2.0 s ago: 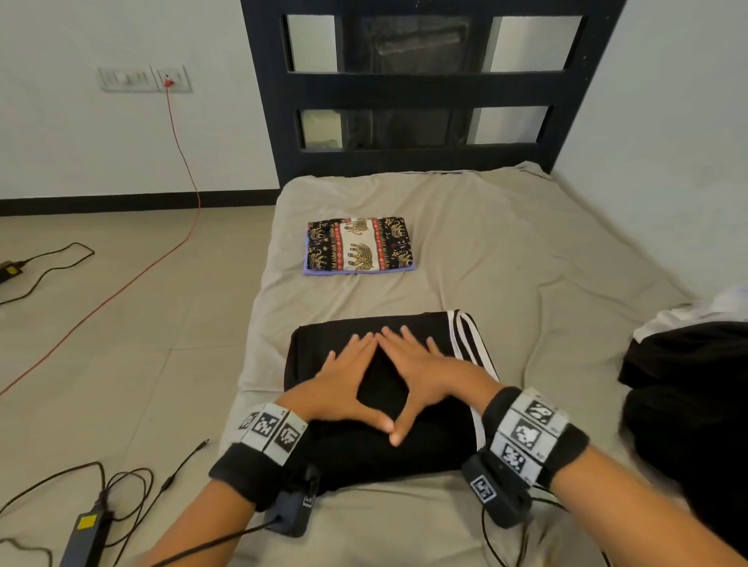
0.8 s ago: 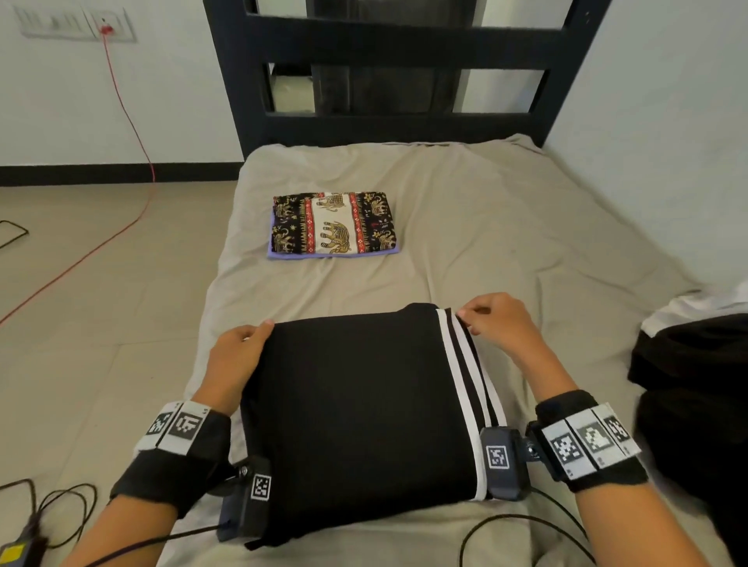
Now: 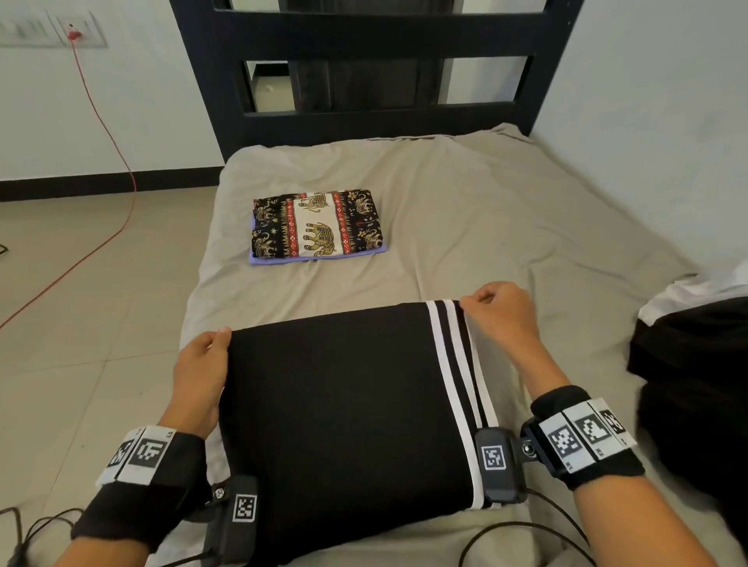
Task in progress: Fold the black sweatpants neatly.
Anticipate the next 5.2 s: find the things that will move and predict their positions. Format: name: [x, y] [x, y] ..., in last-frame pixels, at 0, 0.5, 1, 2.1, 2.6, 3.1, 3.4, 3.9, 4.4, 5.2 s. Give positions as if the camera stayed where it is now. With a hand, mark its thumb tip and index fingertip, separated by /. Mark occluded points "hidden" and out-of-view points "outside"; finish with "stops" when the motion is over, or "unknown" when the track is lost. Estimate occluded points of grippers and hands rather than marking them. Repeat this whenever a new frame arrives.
black sweatpants with white stripes: [354, 421] [350, 410] [348, 411] [359, 428] [357, 425] [365, 427] [370, 416] [370, 415] [368, 413] [351, 421]
left hand: [225, 327]/[240, 345] [234, 314]/[241, 323] [240, 325]/[233, 332] outside [238, 555]/outside [240, 394]/[228, 398] [256, 384]/[244, 392] [227, 347]/[244, 363] [241, 353]/[259, 358] [335, 486]/[321, 351]
right hand: [465, 299]/[468, 308] [446, 284]/[448, 286] [437, 291]/[438, 303] [498, 480]/[491, 459] [526, 471]/[515, 453] [464, 374]/[475, 371] [443, 344]/[451, 351] [441, 334]/[455, 354] [437, 322]/[434, 325] [394, 480]/[340, 349]

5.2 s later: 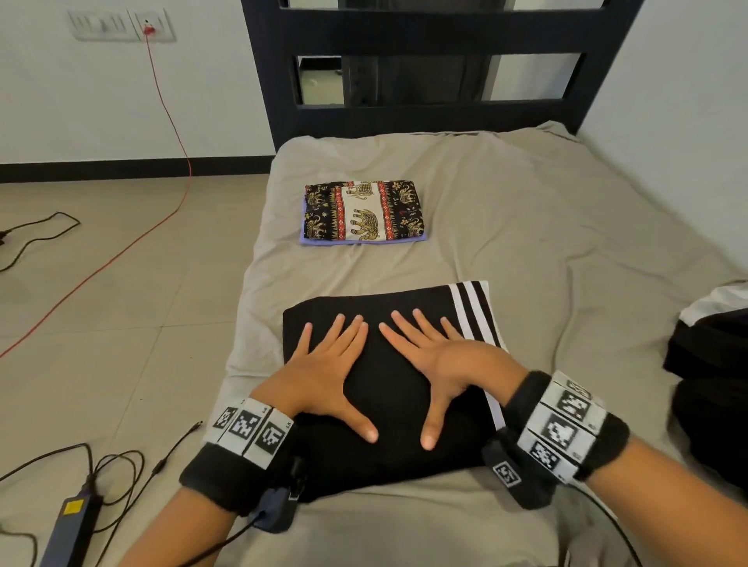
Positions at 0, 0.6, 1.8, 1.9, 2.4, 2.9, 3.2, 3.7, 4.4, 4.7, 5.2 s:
black sweatpants with white stripes: [392, 386] [401, 386] [403, 391] [403, 392] [408, 388] [409, 370] [416, 295] [508, 173] [491, 211] [504, 207] [504, 207]
left hand: [376, 439]/[366, 323] [302, 298]/[281, 290] [304, 494]/[273, 494] [295, 494]/[268, 499] [317, 371]/[311, 397] [326, 346]/[317, 350] [331, 260]/[319, 257] [453, 146]/[446, 143] [472, 255]/[448, 212] [496, 228]/[469, 204] outside
right hand: [429, 440]/[383, 323] [465, 286]/[485, 286] [538, 438]/[550, 433] [543, 434]/[559, 437] [481, 351]/[511, 359] [465, 365]/[472, 351] [475, 291]/[484, 269] [561, 165]/[572, 157] [506, 241]/[522, 203] [525, 220]/[539, 198] outside

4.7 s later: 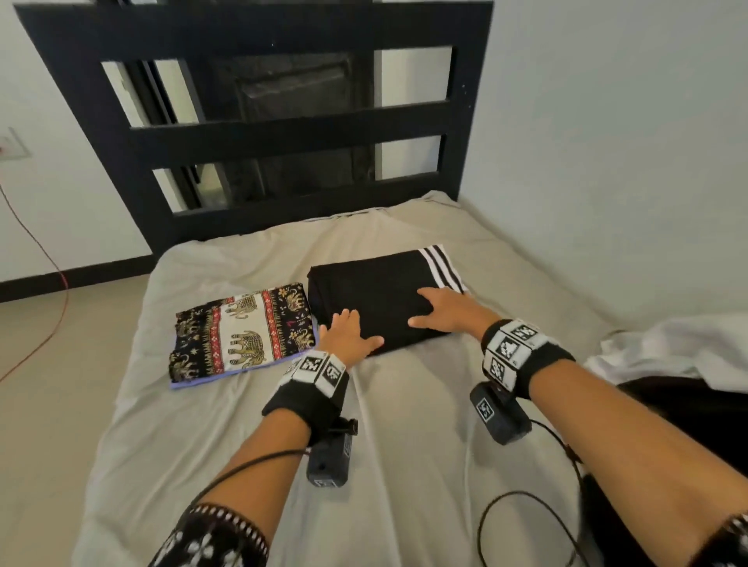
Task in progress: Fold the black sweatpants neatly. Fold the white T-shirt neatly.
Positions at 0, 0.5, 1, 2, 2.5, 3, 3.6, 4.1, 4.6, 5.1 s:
white shirt with palm print: [684, 354] [684, 354] [684, 354] outside [729, 472] [638, 500] [541, 458] [557, 447] [584, 451] [499, 451]
left hand: [380, 335]/[352, 308] [645, 464]/[611, 433] outside/[711, 511] outside [692, 357]/[643, 336] outside/[493, 370] [386, 456]/[390, 418] outside/[539, 484] [480, 421]/[476, 419] [453, 355]/[436, 262]
right hand: [407, 319]/[420, 289] [673, 445]/[654, 406] outside outside outside outside outside outside outside outside

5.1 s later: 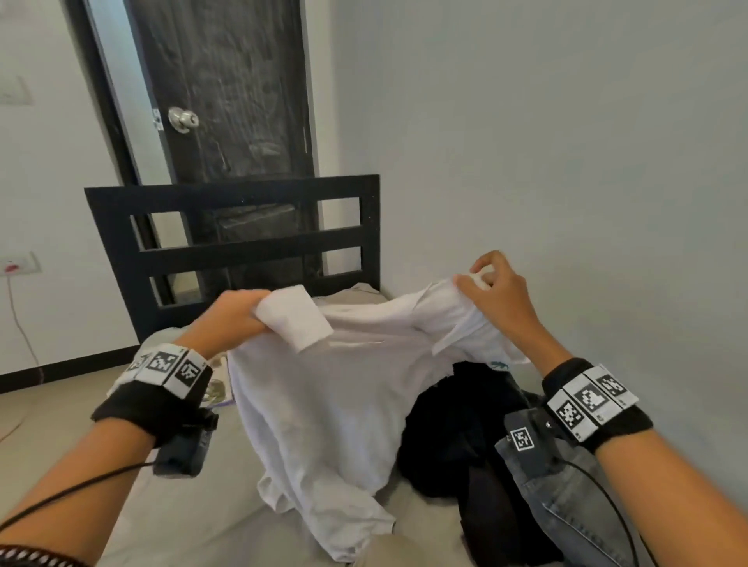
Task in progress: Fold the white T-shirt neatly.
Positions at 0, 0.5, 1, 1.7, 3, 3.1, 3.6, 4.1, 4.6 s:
white shirt with palm print: [345, 397] [276, 350] [161, 402] [200, 447] [218, 434] [226, 430] [242, 423] stops
left hand: [287, 321]/[286, 298] [141, 175]/[128, 181] outside outside outside outside outside outside outside
right hand: [456, 276]/[473, 270] [390, 225]/[397, 222] [309, 303]/[296, 280] [339, 271]/[341, 272] [351, 290]/[339, 280] [345, 235]/[343, 231] [332, 255]/[326, 235] [331, 212]/[333, 217] [333, 238]/[345, 256]

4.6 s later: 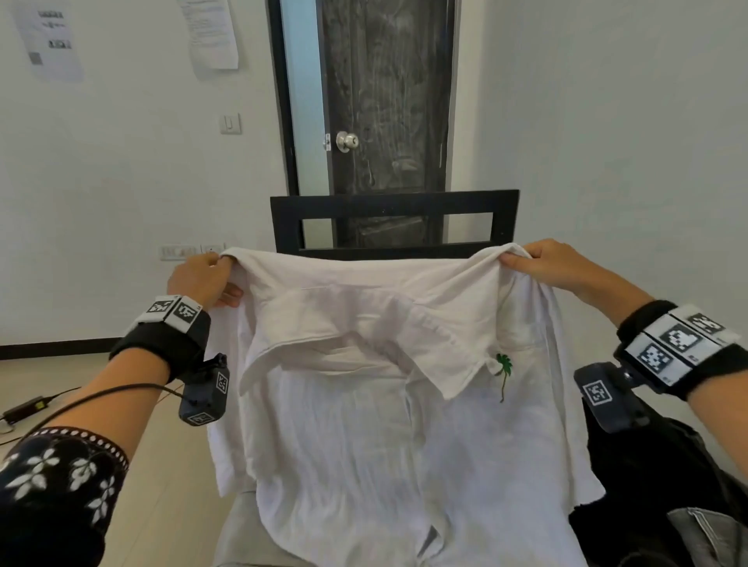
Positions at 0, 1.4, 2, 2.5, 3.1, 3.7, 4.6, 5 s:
white shirt with palm print: [397, 409] [391, 486] [404, 490] [439, 408] [392, 333] [372, 325] [432, 473] [421, 473]
left hand: [228, 256]/[237, 272] [303, 490]/[303, 487] [467, 416]/[466, 400] [421, 292]/[439, 303] [220, 189]/[231, 179] [232, 184]/[207, 180] outside outside
right hand: [498, 254]/[506, 272] [582, 448]/[573, 455] [442, 399]/[429, 381] [458, 354]/[458, 351] [591, 210]/[581, 205] [503, 184]/[508, 189] outside/[621, 561] outside

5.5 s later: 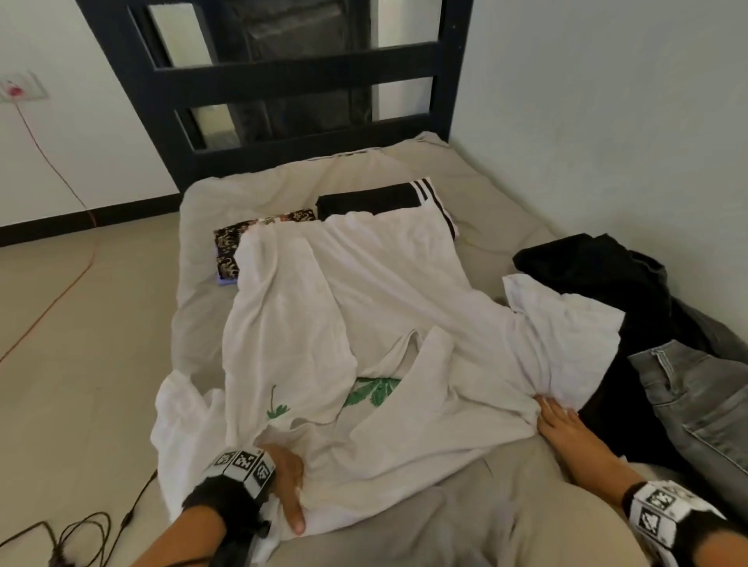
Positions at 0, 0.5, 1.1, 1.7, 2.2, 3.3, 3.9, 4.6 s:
white shirt with palm print: [368, 345] [385, 393] [404, 464] [407, 542] [387, 509] [383, 533] [370, 456] [398, 480]
left hand: [306, 518]/[306, 471] [277, 547]/[277, 536] outside outside outside outside outside outside
right hand: [571, 505]/[529, 413] [544, 424]/[566, 423] [675, 487]/[643, 451] [428, 532]/[411, 496] outside outside [551, 412]/[548, 392] [725, 394]/[735, 383]

